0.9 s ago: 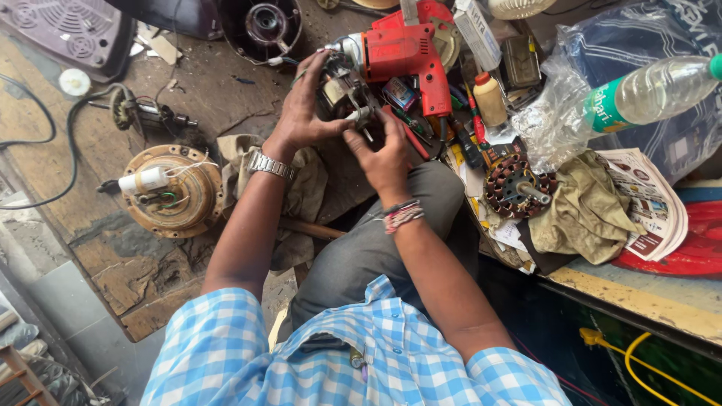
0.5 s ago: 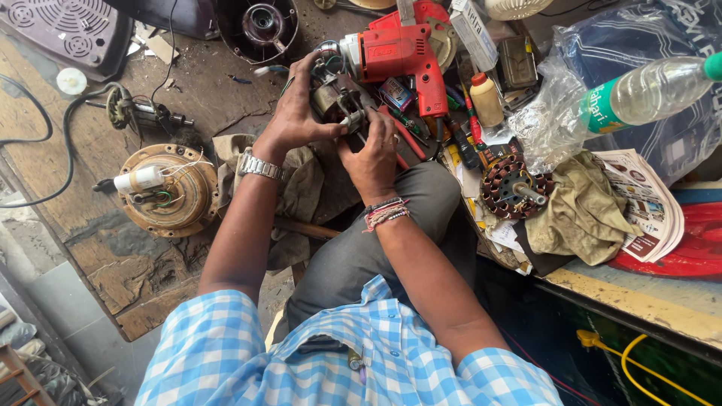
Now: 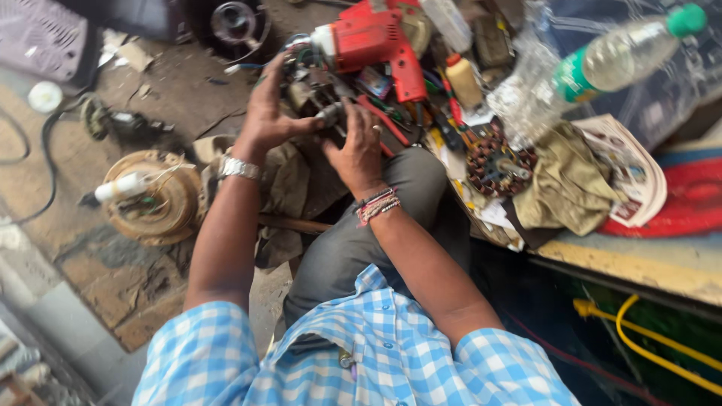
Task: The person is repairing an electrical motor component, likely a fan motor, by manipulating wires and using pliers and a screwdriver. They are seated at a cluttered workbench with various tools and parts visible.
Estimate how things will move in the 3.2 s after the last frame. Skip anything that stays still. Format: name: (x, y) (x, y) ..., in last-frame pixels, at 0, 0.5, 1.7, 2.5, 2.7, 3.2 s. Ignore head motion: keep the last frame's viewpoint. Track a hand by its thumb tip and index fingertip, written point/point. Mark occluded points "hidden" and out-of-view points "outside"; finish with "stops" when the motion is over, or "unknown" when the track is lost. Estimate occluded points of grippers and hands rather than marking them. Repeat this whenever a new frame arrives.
dark-handled screwdriver: (438, 118) (430, 110) (378, 148) (376, 146) (376, 146) (377, 140)
right hand: (321, 139)/(346, 99) (440, 133)/(448, 114) (388, 168)/(389, 150) (386, 160)/(380, 144) (390, 155)/(388, 139) (384, 160)/(385, 135)

